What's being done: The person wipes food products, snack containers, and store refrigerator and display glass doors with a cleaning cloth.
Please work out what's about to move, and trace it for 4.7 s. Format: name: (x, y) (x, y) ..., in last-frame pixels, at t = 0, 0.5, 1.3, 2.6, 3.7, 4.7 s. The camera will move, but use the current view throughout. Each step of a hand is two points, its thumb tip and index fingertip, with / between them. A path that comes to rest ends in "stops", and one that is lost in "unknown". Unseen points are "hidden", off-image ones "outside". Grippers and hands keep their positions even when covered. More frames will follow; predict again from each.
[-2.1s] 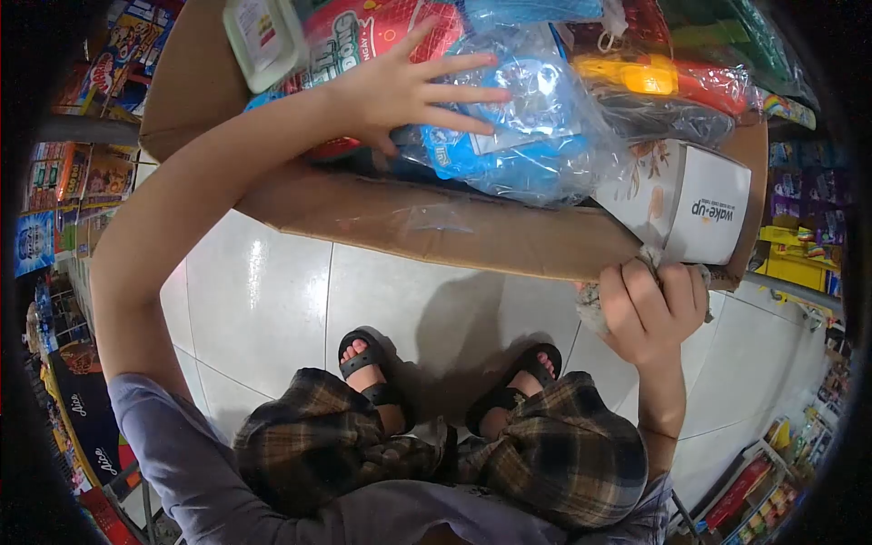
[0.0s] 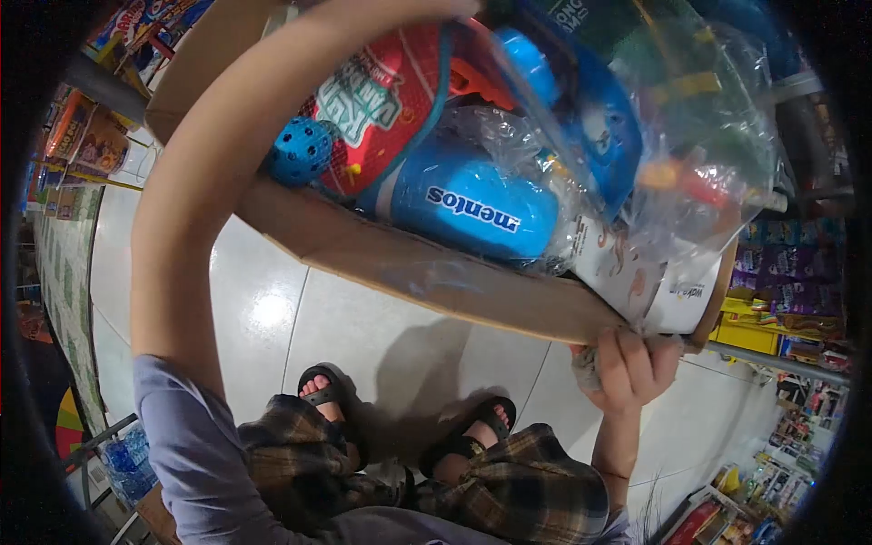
gray cleaning cloth: (589, 368) (584, 371) (576, 381) (586, 374) (620, 356) (621, 359)
blue electronic toy packs in clear plastic: (579, 116) (525, 106) (503, 189) (518, 187) (519, 195) (511, 200)
red paddle and ball set in net bag: (371, 109) (369, 108) (312, 93) (383, 88) stops
left hand: outside outside outside (497, 143)/(526, 118) (489, 226)/(560, 161) (476, 235)/(565, 232)
right hand: (590, 339)/(608, 333) (595, 349)/(595, 346) (573, 354)/(592, 358) (578, 344)/(600, 349) (574, 357)/(593, 360) (578, 360)/(587, 362)

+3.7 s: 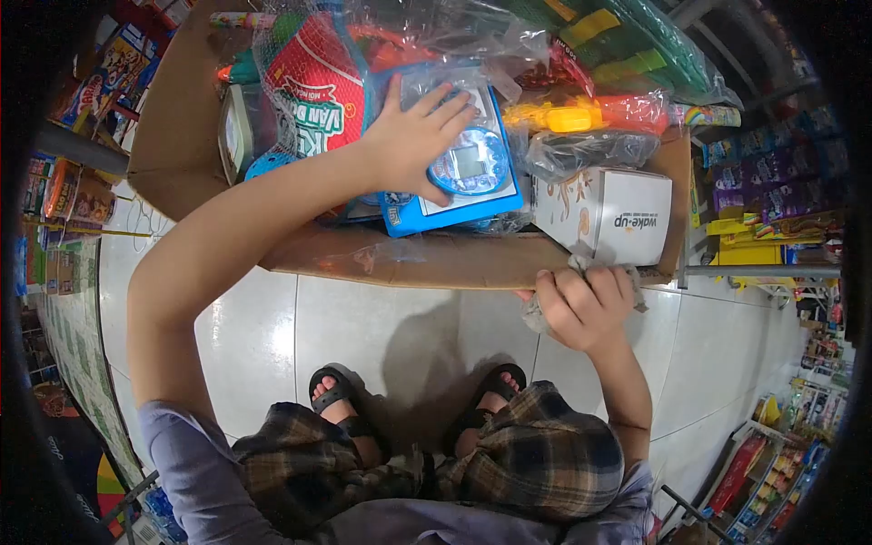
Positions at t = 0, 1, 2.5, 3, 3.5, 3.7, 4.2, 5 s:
gray cleaning cloth: (579, 272) (582, 277) (607, 283) (610, 234) (578, 205) (587, 178) (583, 103) (181, 336)
Oishi Haku cardboard box: (416, 184) (416, 184) (429, 206) (421, 185) (414, 140) (415, 136) (417, 138) (345, 99)
blue electronic toy packs in clear plastic: (450, 153) (441, 159) (459, 163) (367, 6) stops
left hand: (434, 189)/(479, 112) (422, 200)/(502, 174) (464, 212)/(498, 166) (273, 169)/(283, 142) (218, 73)/(227, 73) (219, 43)/(230, 42) outside (46, 283)/(37, 292)
right hand: (532, 284)/(548, 281) (537, 287)/(547, 287) (551, 303)/(558, 303) (549, 251)/(567, 256) (553, 180)/(582, 152) (562, 150)/(588, 123) (560, 62)/(569, 49) (215, 369)/(181, 363)

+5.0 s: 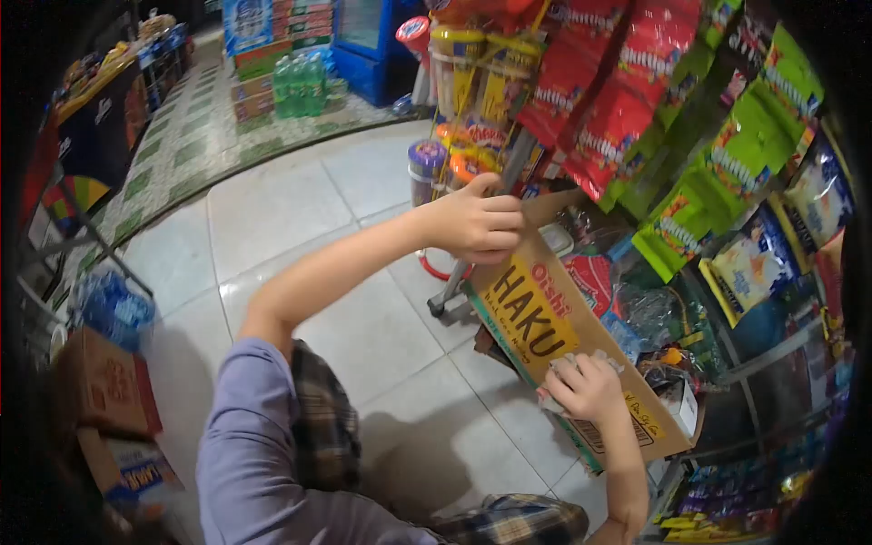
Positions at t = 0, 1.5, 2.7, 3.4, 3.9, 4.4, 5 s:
gray cleaning cloth: (570, 373) (508, 213) (429, 248) (441, 248) (400, 321) (422, 258) (366, 300)
yellow snack cup: (456, 71) (314, 90) (410, 251) (423, 297) (415, 271) (403, 266) (352, 208)
left hand: (505, 245)/(507, 241) (285, 107)/(269, 47) (404, 270)/(396, 225) (415, 258)/(425, 254) (383, 255)/(396, 217) (382, 235)/(386, 229) (316, 187)/(339, 176)
right hand: (546, 389)/(556, 378) (535, 212)/(566, 174) (408, 236)/(421, 226) (430, 265)/(453, 244) (397, 294)/(411, 273) (402, 271)/(427, 250) (370, 284)/(374, 280)

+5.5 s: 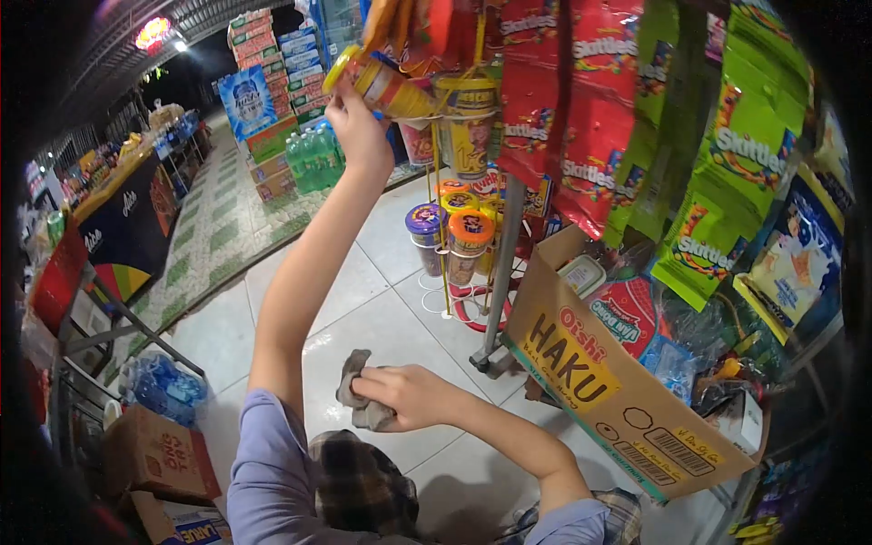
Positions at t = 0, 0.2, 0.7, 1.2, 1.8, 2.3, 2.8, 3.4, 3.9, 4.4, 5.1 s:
gray cleaning cloth: (360, 390) (387, 398) (440, 313) (454, 364) outside hidden hidden hidden hidden hidden hidden
yellow snack cup: (379, 84) (380, 85) (373, 110) (385, 96) (383, 66) hidden hidden hidden hidden hidden hidden
left hand: (341, 74)/(350, 77) (343, 79)/(344, 84) (367, 123)/(361, 117) (350, 81)/(384, 116) (397, 37)/(390, 74) (355, 125)/(364, 186) unknown
right hand: (369, 419)/(361, 388) (404, 430)/(388, 397) (442, 320)/(438, 303) (456, 267)/(486, 266) (688, 494)/(688, 450) unknown

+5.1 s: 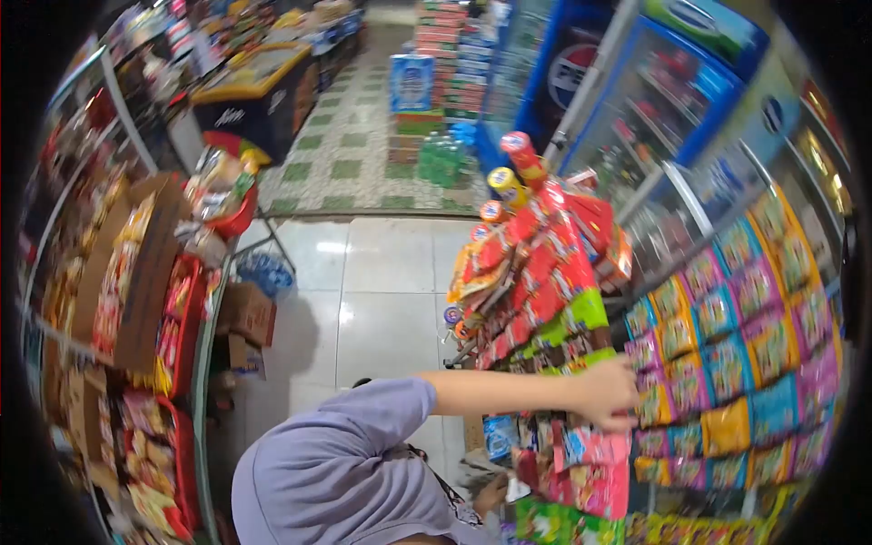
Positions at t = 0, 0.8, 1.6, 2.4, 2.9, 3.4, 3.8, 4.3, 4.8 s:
gray cleaning cloth: (480, 477) (403, 358) (411, 186) (529, 118) (640, 87) (669, 82) (633, 79) (684, 93) (635, 89)
left hand: (627, 426)/(617, 406) (261, 286)/(258, 278) (351, 176)/(348, 176) (435, 100)/(438, 98) (531, 99)/(535, 103) (604, 103)/(603, 98) stops
right hand: (504, 475)/(513, 475) (418, 338)/(422, 341) (419, 177)/(420, 182) (543, 115)/(546, 121) (646, 78)/(652, 83) (669, 77)/(675, 75) (619, 76)/(619, 65) (689, 81)/(693, 81) (625, 88)/(632, 85)

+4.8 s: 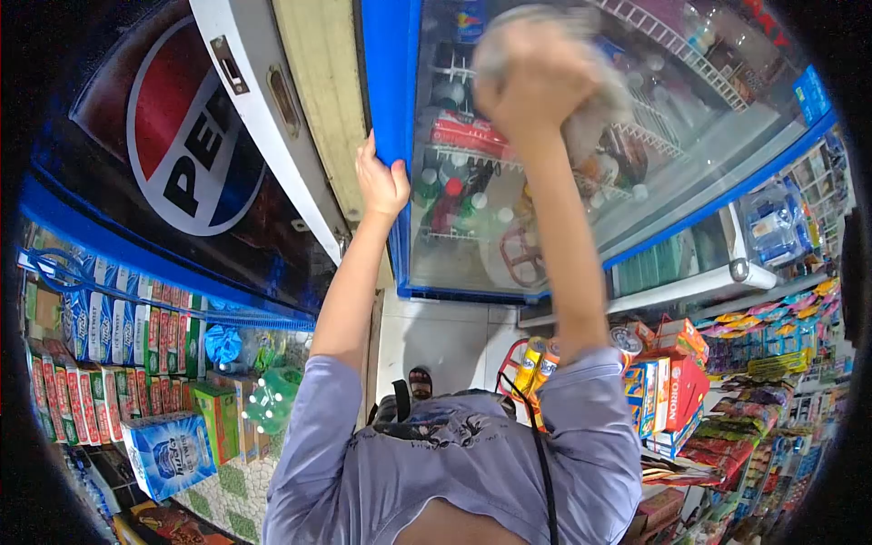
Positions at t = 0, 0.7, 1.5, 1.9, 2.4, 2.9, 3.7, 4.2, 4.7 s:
gray cleaning cloth: (572, 68) (719, 184) (691, 187) (698, 190) stops
right hand: (495, 70)/(508, 37) (729, 159)/(744, 176) (698, 165)/(716, 177) stops

